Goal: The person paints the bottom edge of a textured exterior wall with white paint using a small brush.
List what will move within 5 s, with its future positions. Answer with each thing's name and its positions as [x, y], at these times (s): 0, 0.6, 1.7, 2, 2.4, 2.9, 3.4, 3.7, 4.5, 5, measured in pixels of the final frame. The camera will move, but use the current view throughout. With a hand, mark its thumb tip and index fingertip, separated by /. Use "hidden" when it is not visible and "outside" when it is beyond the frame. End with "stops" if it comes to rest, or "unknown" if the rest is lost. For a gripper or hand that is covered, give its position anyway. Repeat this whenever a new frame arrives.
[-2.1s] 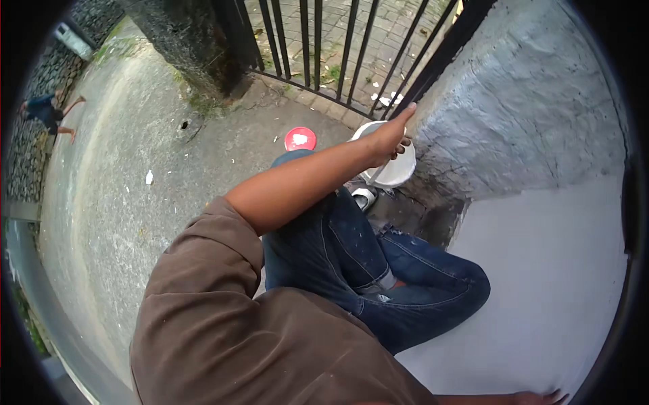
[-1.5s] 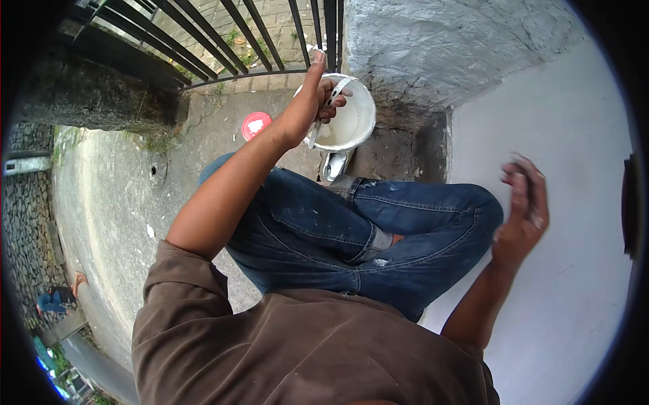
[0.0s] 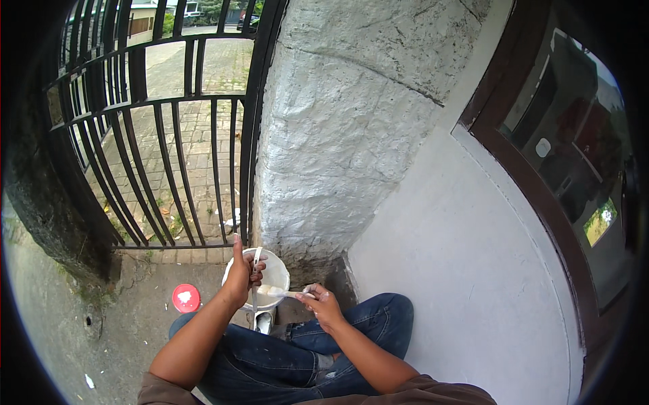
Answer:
white paint bucket: [260, 280] [262, 281] [268, 287] [273, 289] [274, 293] [266, 274] [260, 283] [257, 280] [255, 278] [250, 279]
small white paintbrush: [282, 293] [277, 296] [271, 301] [270, 304] [270, 303] [274, 290] [280, 294] [287, 284] [462, 48] [418, 87]
left hand: [236, 235]/[264, 260] [237, 239]/[259, 264] [240, 238]/[253, 264] [246, 246]/[254, 269] [249, 249]/[257, 272] [249, 239]/[258, 259] [249, 241]/[263, 262] [245, 237]/[259, 259] [237, 233]/[254, 254] [238, 232]/[254, 254]
right hand: [299, 296]/[302, 293] [284, 303]/[277, 300] [270, 306]/[270, 303] [261, 316]/[263, 314] [268, 316]/[267, 314] [279, 301]/[277, 291] [293, 303]/[289, 294] [310, 292]/[303, 286] [484, 82]/[477, 74] [442, 111]/[435, 106]

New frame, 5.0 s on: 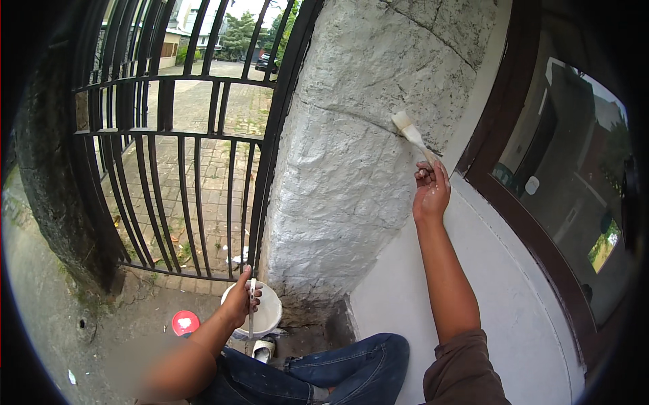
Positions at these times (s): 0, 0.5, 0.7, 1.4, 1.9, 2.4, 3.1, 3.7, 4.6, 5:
small white paintbrush: [417, 139] [461, 98] [424, 100] [419, 100] [415, 103] [420, 116] [402, 112] [397, 101] [393, 115] [371, 117]
right hand: [438, 160]/[432, 155] [462, 116]/[464, 106] [431, 119]/[434, 105] [432, 129]/[433, 109] [431, 128]/[432, 112] [431, 135]/[432, 121] [413, 133]/[414, 123] [402, 115]/[402, 99] [406, 134]/[404, 118] [395, 143]/[390, 124]

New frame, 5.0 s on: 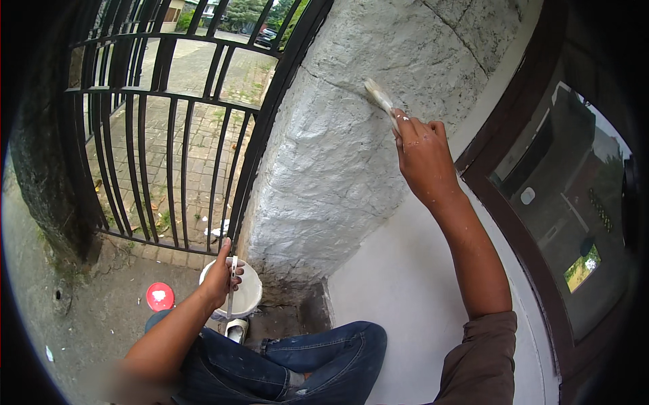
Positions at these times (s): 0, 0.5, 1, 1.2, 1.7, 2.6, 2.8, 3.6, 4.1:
small white paintbrush: [383, 101] [390, 106] [398, 116] [420, 131] [394, 97] [409, 77] [381, 78] [404, 64] [393, 68]
right hand: [404, 132]/[401, 112] [414, 140]/[409, 118] [401, 141]/[400, 122] [418, 148]/[421, 129] [400, 111]/[402, 93] [403, 93]/[405, 80] [384, 94]/[388, 76] [407, 71]/[406, 63] [389, 92]/[386, 71]

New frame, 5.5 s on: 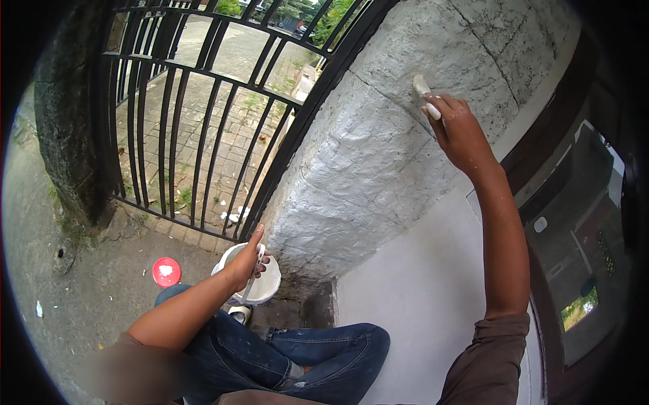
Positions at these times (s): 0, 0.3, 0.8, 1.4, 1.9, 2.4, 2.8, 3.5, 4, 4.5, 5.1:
white paint bucket: [250, 275] [249, 277] [257, 278] [265, 288] [280, 299] [272, 291] [266, 272] [267, 279] [347, 266] [316, 275] [223, 250]
small white paintbrush: [426, 95] [370, 147] [277, 275] [267, 287] [266, 296] [265, 296] [281, 268] [289, 274] [450, 182] [481, 152] [452, 146]
left hand: [261, 227]/[269, 256] [249, 226]/[260, 255] [252, 233]/[257, 262] [266, 246]/[267, 275] [276, 264]/[284, 294] [260, 244]/[280, 276] [237, 227]/[271, 255] [275, 237]/[281, 260] [341, 195]/[361, 226] [329, 214]/[337, 250] [259, 210]/[262, 230]
right hand: [429, 116]/[424, 100] [370, 180]/[370, 156] [283, 287]/[280, 274] [268, 295]/[264, 287] [267, 299]/[268, 299] [268, 293]/[270, 293] [301, 267]/[293, 269] [308, 268]/[303, 269] [463, 199]/[457, 192] [483, 160]/[486, 151] [453, 161]/[455, 145]

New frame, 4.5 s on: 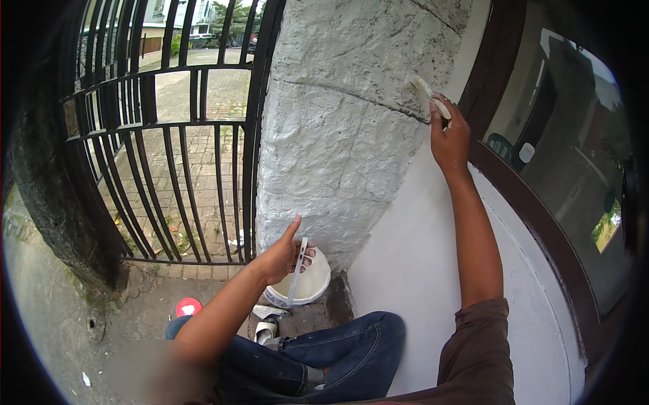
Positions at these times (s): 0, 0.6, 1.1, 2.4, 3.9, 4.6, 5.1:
white paint bucket: [299, 277] [214, 276] [262, 291] [250, 291] [245, 286] stops
small white paintbrush: [429, 96] [390, 102] [397, 70] [368, 112] [382, 120] [366, 119] [370, 123]
left hand: [293, 215]/[316, 248] [234, 231]/[243, 249] [246, 239]/[259, 259] [239, 238]/[257, 257] [233, 236]/[251, 253] stops
right hand: [434, 104]/[436, 92] [397, 118]/[392, 100] [402, 80]/[399, 68] [387, 134]/[374, 117] [398, 143]/[387, 123] [385, 145]/[369, 122] [383, 148]/[375, 126]

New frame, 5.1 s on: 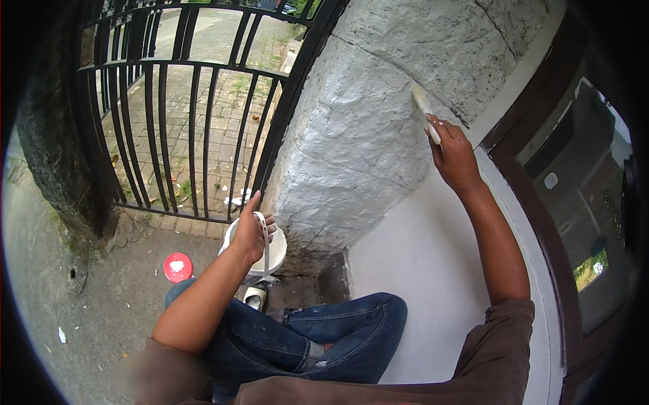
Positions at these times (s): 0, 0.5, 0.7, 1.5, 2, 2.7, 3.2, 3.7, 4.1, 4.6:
white paint bucket: [257, 248] [257, 248] [257, 248] [258, 248] [256, 249] [205, 242] [180, 256] [203, 244] [185, 258] [195, 249]
small white paintbrush: [426, 111] [412, 115] [437, 102] [459, 111] [465, 108] [452, 106] [462, 120] [450, 116] [447, 104] [442, 101]
left hand: [255, 192]/[271, 214] [255, 195]/[272, 215] [257, 194]/[273, 215] [257, 193]/[272, 216] [255, 193]/[271, 215] [179, 196]/[193, 218] [174, 206]/[175, 230] [185, 206]/[187, 226] [181, 210]/[181, 232] [180, 208]/[182, 228]
right hand: [433, 137]/[430, 115] [421, 139]/[413, 116] [438, 119]/[439, 100] [464, 120]/[464, 113] [470, 117]/[472, 110] [450, 121]/[458, 108] [456, 135]/[466, 123] [443, 133]/[450, 121] [441, 119]/[450, 107] [433, 118]/[445, 103]

